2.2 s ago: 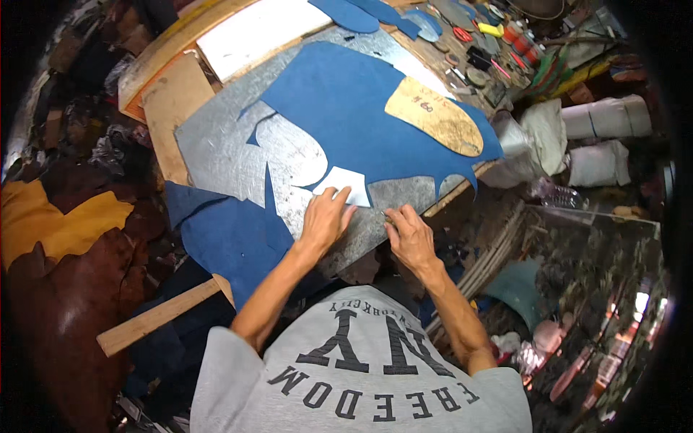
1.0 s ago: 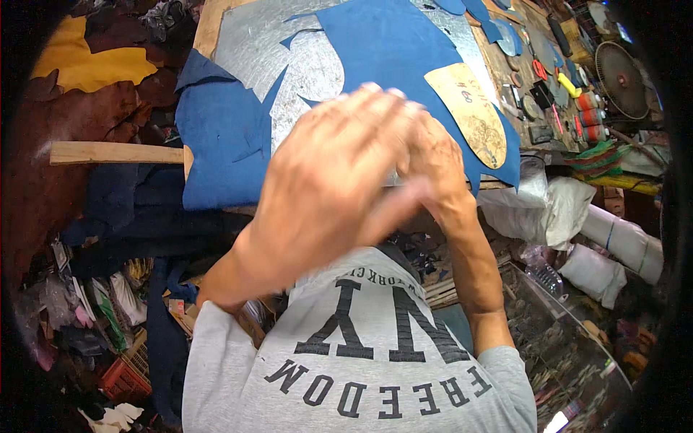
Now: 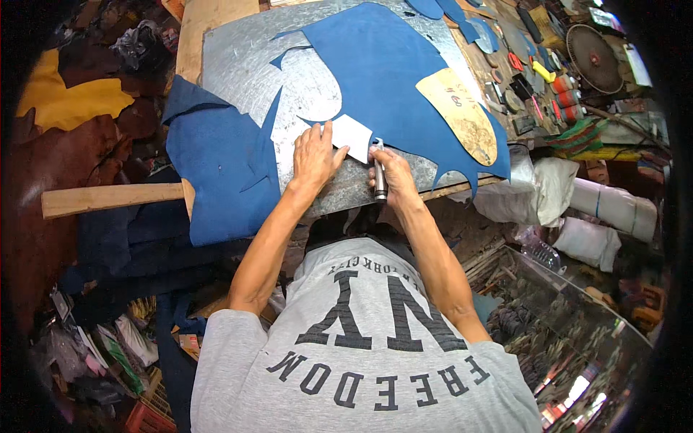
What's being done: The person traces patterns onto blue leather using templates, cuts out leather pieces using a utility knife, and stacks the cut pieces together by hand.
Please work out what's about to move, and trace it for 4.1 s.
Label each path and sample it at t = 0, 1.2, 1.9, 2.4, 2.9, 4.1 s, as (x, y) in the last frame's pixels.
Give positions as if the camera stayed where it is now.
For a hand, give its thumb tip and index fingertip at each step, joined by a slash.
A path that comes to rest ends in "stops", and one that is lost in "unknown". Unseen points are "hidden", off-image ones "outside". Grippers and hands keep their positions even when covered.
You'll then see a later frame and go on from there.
large blue leather sheet: (384, 81) (384, 81) (384, 86) (380, 82) (382, 81) (353, 92)
small white angular template: (353, 136) (489, 31) (467, 30) stops
metal utility knife: (380, 173) (502, 74) (489, 126) (492, 133) (495, 139) (479, 169)
left hand: (344, 150)/(326, 122) (349, 113)/(333, 90) (337, 119)/(322, 120) (351, 123)/(342, 126) (346, 107)/(335, 92) (452, 168)/(456, 138)
right hand: (372, 147)/(371, 151) (495, 57)/(493, 58) (478, 128)/(489, 116) (477, 145)/(498, 134) (476, 142)/(495, 133) (472, 144)/(467, 146)

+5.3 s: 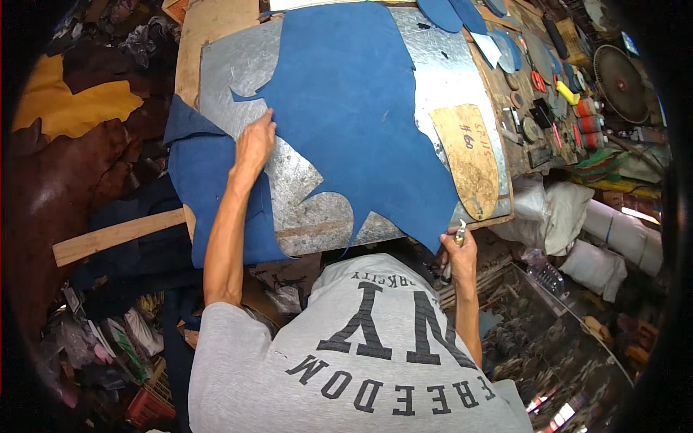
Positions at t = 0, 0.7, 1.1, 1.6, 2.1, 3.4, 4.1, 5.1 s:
large blue leather sheet: (352, 119) (347, 111) (351, 110) (369, 128) (368, 136) (413, 178) (420, 112) (420, 112)
tan insole template with grey metal back: (468, 159) (465, 150) (466, 149) (484, 140) (484, 134) (504, 114) (566, 129) (361, 145)
metal utility knife: (454, 249) hidden hidden hidden hidden (546, 171) (568, 219) (417, 181)
left hand: (269, 124)/(264, 110) (277, 122)/(277, 127) (296, 128)/(293, 124) (331, 191)/(326, 184) (257, 91)/(257, 83) (441, 220)/(453, 200) (350, 129)/(325, 102) (316, 172)/(294, 156)
right hand: (444, 233)/(449, 232) (460, 196)/(495, 171) (461, 194)/(492, 165) (494, 188)/(497, 177) (491, 188)/(494, 178) (541, 177)/(542, 171) (575, 195)/(579, 178) (409, 182)/(408, 178)

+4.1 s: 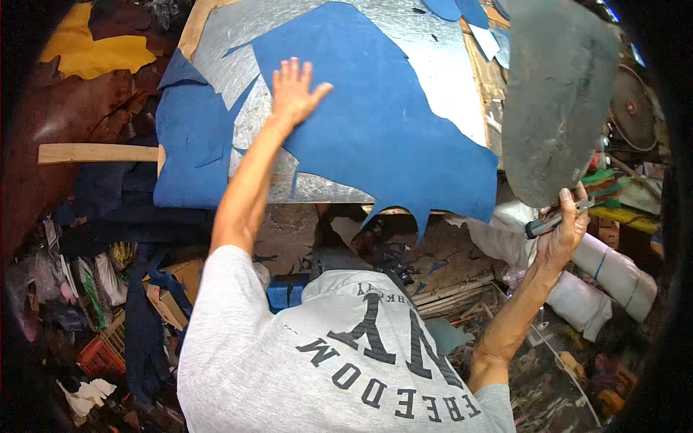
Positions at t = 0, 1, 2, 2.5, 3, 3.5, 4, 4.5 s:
tan insole template with grey metal back: (554, 103) (338, 108) (347, 102) (346, 100) (449, 174) (537, 242) (536, 252) (508, 194)
metal utility knife: (556, 220) (391, 155) hidden hidden (447, 253) (484, 302) (474, 293) (472, 256)
left hand: (333, 94)/(314, 67) (288, 127)/(275, 112) (302, 89)/(290, 73) (318, 47)/(315, 42) (354, 178)/(359, 145) (379, 92)/(370, 62) (383, 160)/(392, 136) (278, 56)/(271, 57)
right hand: (566, 190)/(573, 174) (381, 154)/(383, 151) (423, 123)/(430, 107) (336, 169)/(361, 134) (462, 223)/(459, 220) (507, 289)/(511, 282) (495, 282)/(497, 278) (487, 239)/(490, 237)

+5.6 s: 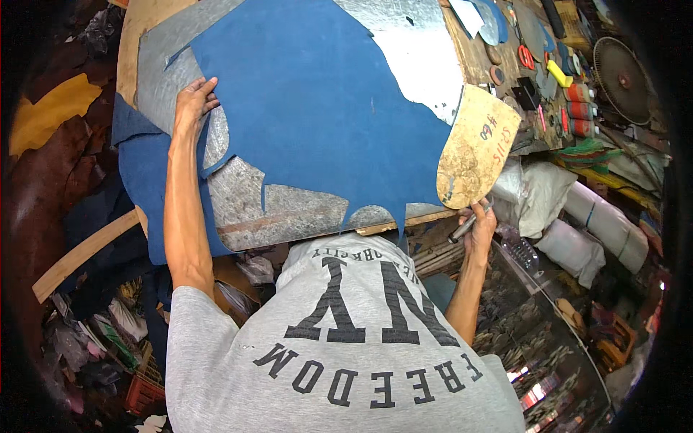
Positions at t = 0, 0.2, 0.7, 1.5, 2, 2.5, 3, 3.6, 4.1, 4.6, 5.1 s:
large blue leather sheet: (314, 114) (314, 111) (311, 107) (294, 109) (300, 96) stops
tan insole template with grey metal back: (476, 146) (478, 145) (480, 146) (426, 109) (440, 115) (450, 106) (461, 125) (461, 104) (400, 179) (358, 128) (364, 118)
metal utility knife: (468, 222) (467, 224) (474, 223) (453, 199) (461, 202) (464, 200) (469, 219) (455, 208) (441, 252) (405, 200) (405, 198)
left hand: (217, 78)/(213, 78) (215, 77)/(210, 79) (235, 126)/(233, 123) (207, 166)/(205, 162) (265, 128)/(244, 103) (399, 198)/(395, 158) (261, 66)/(243, 45) (364, 204)/(363, 180) (334, 162)/(321, 128) (320, 132)/(303, 84) (321, 123)/(305, 71)
right hand: (474, 199)/(474, 193) (473, 199)/(474, 192) (481, 200)/(481, 193) (455, 170)/(454, 163) (464, 174)/(464, 167) (470, 174)/(472, 167) (476, 197)/(477, 187) (463, 183)/(467, 170) (435, 221)/(441, 203) (395, 175)/(399, 153) (398, 168)/(400, 146)

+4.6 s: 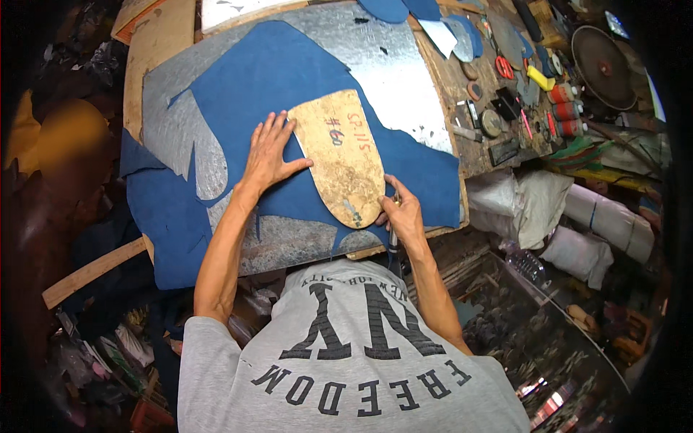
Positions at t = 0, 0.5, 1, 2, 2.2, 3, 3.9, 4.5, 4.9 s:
metal utility knife: (393, 222) (393, 220) (393, 220) (380, 225) (384, 231) (399, 257) (309, 121) (306, 122) (309, 129)
left hand: (308, 163)/(290, 119) (308, 154)/(291, 107) (312, 158)/(295, 111) (302, 164)/(284, 118) (307, 166)/(288, 117) (312, 158)/(298, 115) (371, 131)/(346, 113) (370, 132)/(345, 116) (371, 134)/(352, 121)
right hand: (381, 198)/(384, 177) (383, 191)/(385, 170) (383, 191)/(388, 172) (367, 230)/(386, 201) (364, 230)/(386, 200) (391, 227)/(393, 212) (309, 125)/(308, 113) (305, 125)/(306, 114) (311, 136)/(311, 125)

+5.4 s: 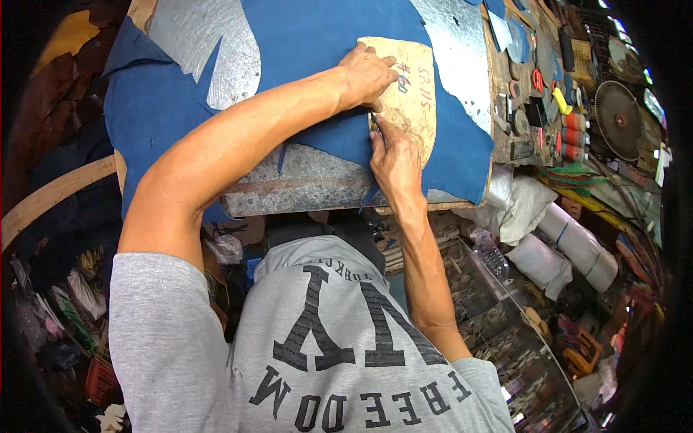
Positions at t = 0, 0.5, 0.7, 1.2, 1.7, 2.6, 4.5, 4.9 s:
metal utility knife: (374, 122) (387, 179) (391, 183) (406, 188) (410, 185) hidden (370, 38) (362, 42)
left hand: (372, 107)/(383, 79) (366, 116)/(384, 74) (364, 114)/(380, 73) (361, 114)/(379, 74) (394, 164)/(403, 96) (392, 166)/(402, 101) (398, 127)/(390, 64) (395, 129)/(387, 66)
right hand: (379, 134)/(381, 120) (391, 183)/(391, 167) (397, 190)/(395, 174) (414, 196)/(407, 182) (419, 188)/(409, 176) (443, 158)/(424, 160) (386, 36)/(373, 31) (381, 40)/(367, 34)

